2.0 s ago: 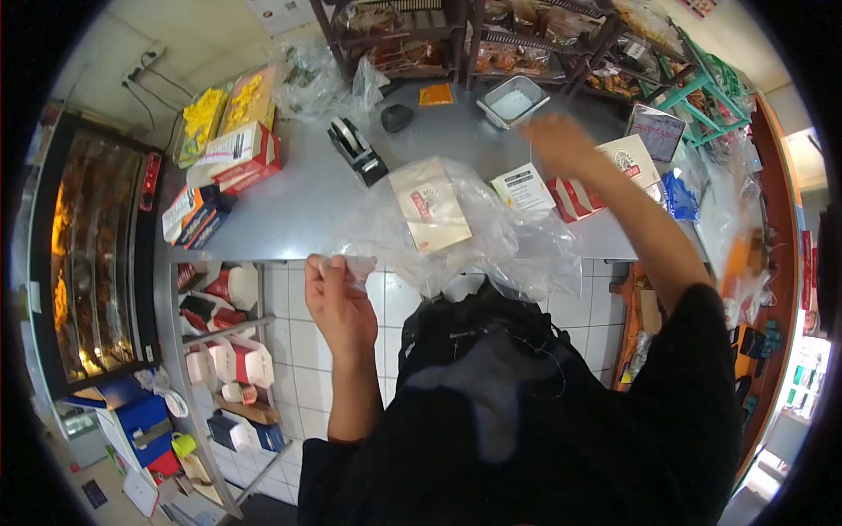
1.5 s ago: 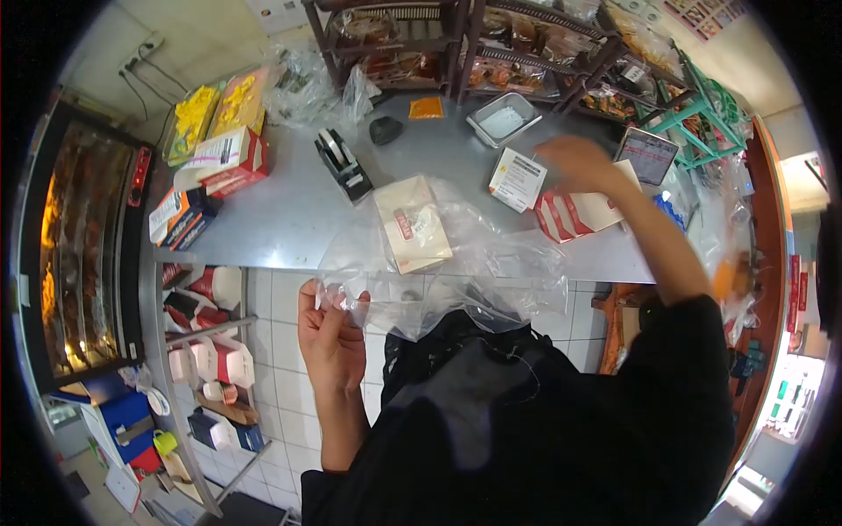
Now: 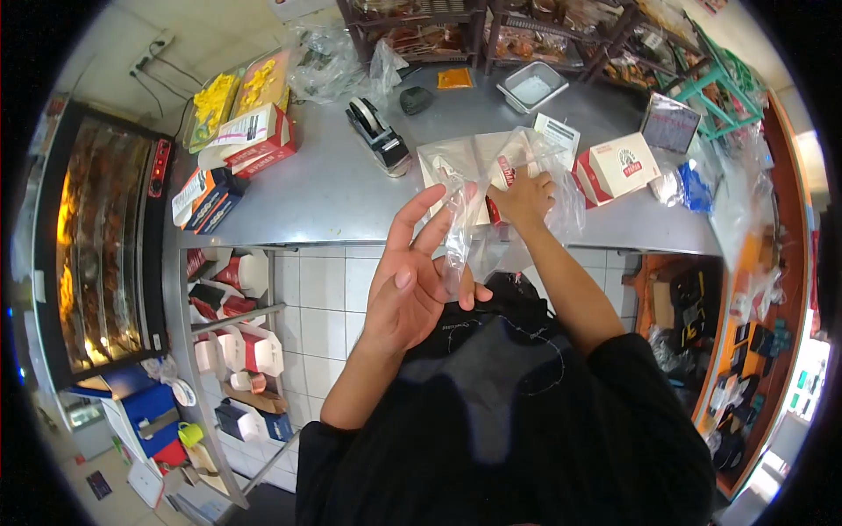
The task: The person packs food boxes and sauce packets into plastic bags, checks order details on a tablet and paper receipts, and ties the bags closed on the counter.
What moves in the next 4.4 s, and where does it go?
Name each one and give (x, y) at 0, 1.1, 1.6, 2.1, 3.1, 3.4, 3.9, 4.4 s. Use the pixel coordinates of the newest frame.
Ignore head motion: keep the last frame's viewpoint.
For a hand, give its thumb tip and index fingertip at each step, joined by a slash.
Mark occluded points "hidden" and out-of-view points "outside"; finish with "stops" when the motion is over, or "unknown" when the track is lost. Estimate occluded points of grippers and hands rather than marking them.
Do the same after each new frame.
clear plastic carrier bag: (497, 197) (529, 157) (480, 170) (532, 186) (490, 186) (514, 191) (508, 156) (533, 121)
red and cream food box: (510, 168) (535, 144) (535, 144) (535, 144) (535, 144) (535, 144) hidden hidden
red and cream food box: (616, 168) (620, 154) (526, 209) (472, 182) stops
red and cream food box: hidden (634, 171) (634, 171) (634, 171) (561, 199) (521, 165) stops
small green box with white label: (555, 141) (555, 141) (555, 141) (555, 141) (555, 141) (555, 141) (555, 141) (544, 128)
left hand: (407, 262)/(435, 186) (432, 239)/(403, 143) (394, 251)/(381, 152) (442, 251)/(426, 151) (464, 224)/(452, 155) (455, 243)/(454, 161) (432, 253)/(465, 153) (419, 293)/(475, 169)
right hand: (482, 190)/(521, 156) (642, 186)/(615, 134) (536, 212)/(492, 154) (483, 179)/(494, 148) (592, 235)/(570, 156) (513, 178)/(532, 139) (585, 128)/(580, 107) (555, 146)/(551, 124)

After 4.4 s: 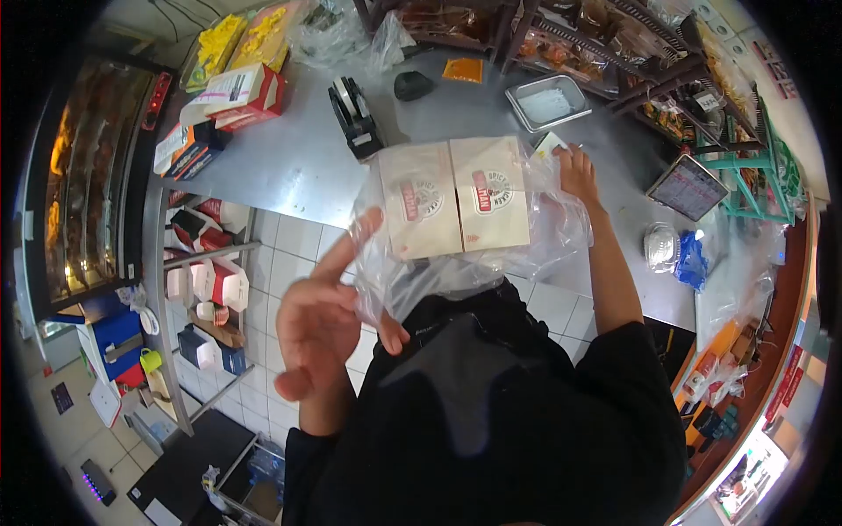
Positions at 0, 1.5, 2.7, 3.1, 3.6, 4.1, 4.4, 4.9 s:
clear plastic carrier bag: (460, 224) (517, 221) (455, 239) (493, 229) (539, 246) (534, 243) (529, 230) (463, 185)
red and cream food box: (378, 266) (378, 266) (423, 327) (456, 348) (521, 379) hidden hidden hidden
red and cream food box: (420, 201) (420, 201) (414, 238) (424, 238) (455, 240) (437, 219) (430, 211) (422, 203)
red and cream food box: (489, 193) (489, 193) (491, 210) (494, 203) (520, 210) (528, 237) (515, 221) (494, 202)
small green box with white label: (549, 149) (475, 198) (415, 238) (430, 246) (507, 254) (485, 224) (460, 194) (441, 172)
small clear lidded container: (660, 246) (653, 231) (499, 233) (516, 242) (577, 259) (539, 222) (526, 210) (513, 198)
left hand: (264, 410)/(353, 287) (282, 356)/(339, 213) (328, 228)/(332, 168) (323, 198)/(318, 126) (517, 230)/(488, 86) (623, 214)/(611, 206) (609, 212)/(603, 187) (382, 113)/(402, 113)
right hand: (554, 173)/(557, 148) (658, 229)/(662, 237) (614, 209)/(609, 185) (660, 165)/(644, 162) (680, 156)/(666, 125) (572, 195)/(572, 180) (548, 224)/(580, 177) (540, 192)/(530, 174)

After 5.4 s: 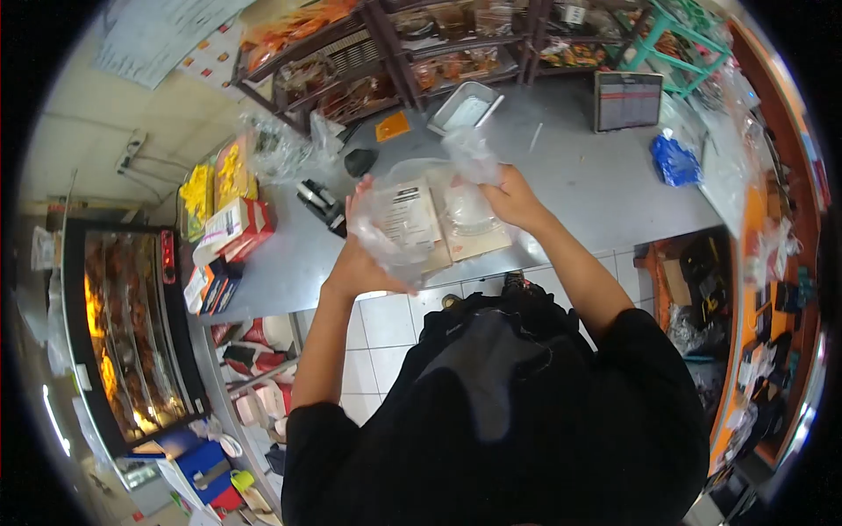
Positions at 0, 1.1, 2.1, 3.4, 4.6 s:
clear plastic carrier bag: (432, 217) (442, 221) (500, 241) (713, 277) (598, 163)
red and cream food box: hidden hidden hidden (725, 333) (628, 169)
red and cream food box: (414, 239) (426, 255) (471, 286) (727, 294) (615, 163)
red and cream food box: (471, 221) (486, 199) (528, 224) (731, 226) (589, 199)
small green box with white label: (408, 217) hidden hidden (717, 279) (597, 147)
small clear lidded container: (467, 206) hidden (530, 200) hidden hidden
left hand: (410, 248)/(378, 191) (440, 222)/(433, 198) (504, 162)/(476, 181) (756, 259)/(756, 244) (595, 138)/(579, 122)
right hand: (477, 182)/(459, 177) (416, 196)/(409, 177) (515, 326)/(532, 297) (686, 300)/(668, 283) (720, 246)/(713, 245)

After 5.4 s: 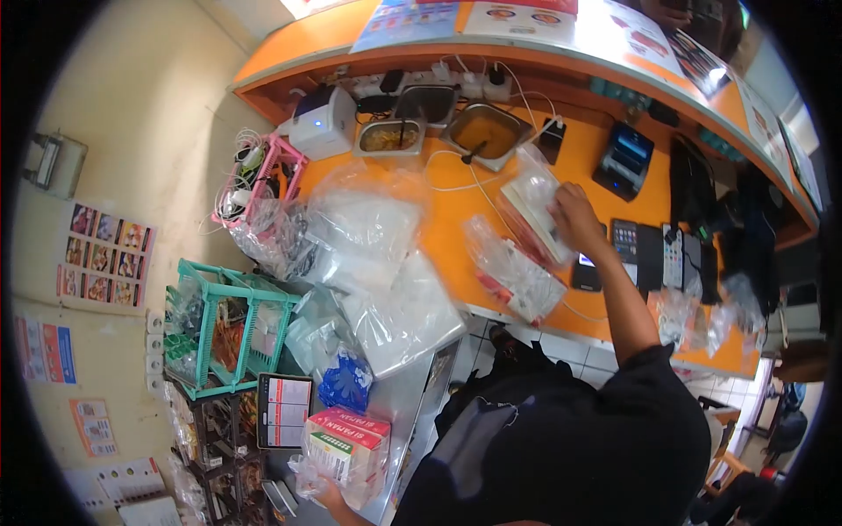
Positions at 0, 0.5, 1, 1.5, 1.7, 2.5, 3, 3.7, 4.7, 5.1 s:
clear plastic carrier bag: (342, 458) (341, 457) (332, 459) (322, 476) (321, 483) (330, 487) (322, 489) (320, 490) stops
red and cream food box: (347, 437) (348, 437) (336, 441) (322, 463) hidden hidden hidden (320, 479) (307, 475) (307, 471)
red and cream food box: (368, 480) (362, 478) (353, 475) (310, 486) (316, 493) (329, 494) (316, 495) (319, 502) (301, 498) (311, 499)
small green box with white label: (330, 456) (329, 455) (329, 460) (324, 465) hidden hidden hidden (317, 477) (311, 476) (310, 470)
tied bag of red food boxes: (537, 214) (685, 75) (668, 37) hidden hidden hidden hidden hidden hidden hidden
thin white cable tie: (302, 482) (302, 482) (302, 482) (302, 482) (302, 482) (304, 480) (263, 501) hidden (333, 489) (315, 489)
left hand: (318, 476)/(297, 471) (318, 472)/(299, 464) (316, 482)/(307, 476) (319, 480)/(317, 474) (322, 481)/(314, 470) (319, 481)/(315, 469) (322, 486)/(310, 475) (316, 491)/(310, 481) (321, 503)/(306, 489) (314, 492)/(311, 487)
right hand: (554, 208)/(560, 204) (724, 47)/(722, 39) outside (266, 462)/(262, 461) (293, 478)/(295, 476) (302, 469)/(300, 469) (265, 496)/(262, 492) (336, 467)/(331, 466) (331, 488)/(323, 486) (317, 489)/(318, 486)

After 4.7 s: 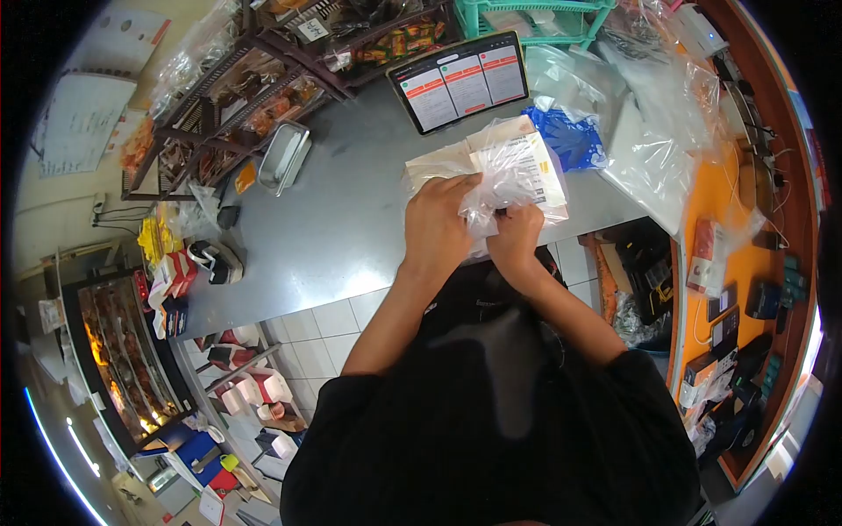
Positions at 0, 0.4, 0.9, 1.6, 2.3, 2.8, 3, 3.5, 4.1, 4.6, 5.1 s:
clear plastic carrier bag: (484, 187) (481, 186) (482, 189) (483, 190) (483, 189) (481, 188) (482, 187) (476, 187) (672, 215) (771, 291) (742, 256)
red and cream food box: (520, 164) (516, 160) (517, 158) (517, 157) (519, 159) (514, 160) (516, 168) (541, 161) (771, 208) (781, 307) hidden
red and cream food box: (437, 178) (443, 193) (449, 196) (452, 198) (453, 197) (453, 200) (456, 201) (468, 202) (735, 210) (781, 269) hidden
small green box with white label: (526, 171) (525, 164) (524, 163) (524, 160) (525, 160) (520, 186) (521, 188) (650, 196) (779, 225) (782, 308) hidden
thin white cable tie: (500, 213) (486, 188) (486, 189) (488, 187) (488, 187) (481, 178) (495, 170) hidden hidden hidden hidden
left hand: (460, 212)/(477, 176) (471, 190)/(473, 179) (462, 210)/(477, 189) (468, 204)/(477, 188) (463, 209)/(478, 187) (463, 204)/(474, 186) (468, 195)/(475, 183) (452, 227)/(441, 195) (550, 284)/(573, 221) (611, 209)/(608, 199) (515, 186)/(508, 181)
right hand: (489, 208)/(489, 195) (495, 192)/(495, 190) (496, 198)/(498, 200) (499, 201)/(500, 200) (497, 195)/(500, 196) (490, 167)/(491, 166) (505, 167)/(506, 168) (503, 202)/(497, 169) (768, 283)/(766, 276) (802, 293)/(800, 295) (774, 271)/(777, 265)

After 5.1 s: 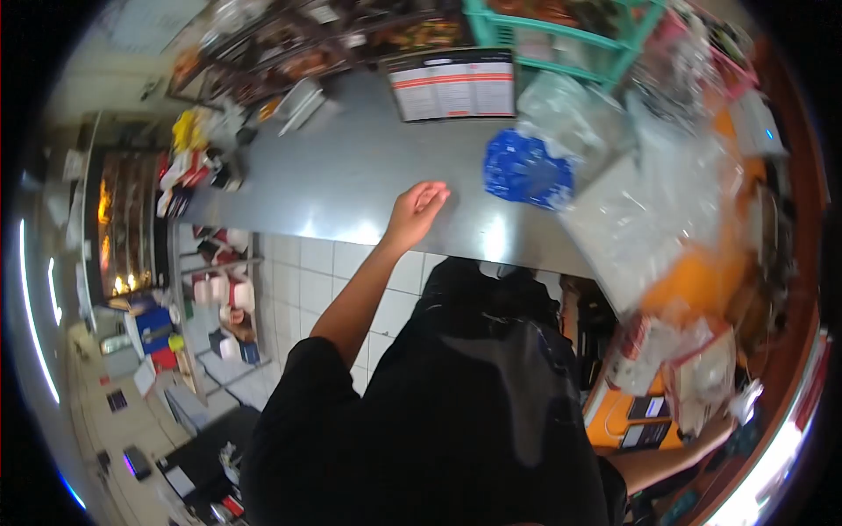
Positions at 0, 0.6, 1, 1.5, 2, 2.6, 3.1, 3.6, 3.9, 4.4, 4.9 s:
clear plastic carrier bag: (701, 375) (691, 352) (691, 352) (691, 352) (691, 352) (691, 352) (691, 352) (691, 352) (691, 352) hidden hidden
left hand: (442, 192)/(443, 186) (415, 92)/(412, 83) (411, 94)/(415, 92) (410, 94)/(416, 90) (421, 113)/(416, 89) (423, 114)/(416, 87) (423, 113)/(416, 88) (421, 111)/(416, 88) (412, 102)/(408, 87) (369, 280)/(368, 276) (316, 301)/(321, 291)
right hand: (722, 408)/(730, 404) (524, 220)/(528, 208) (461, 194)/(475, 174) stops

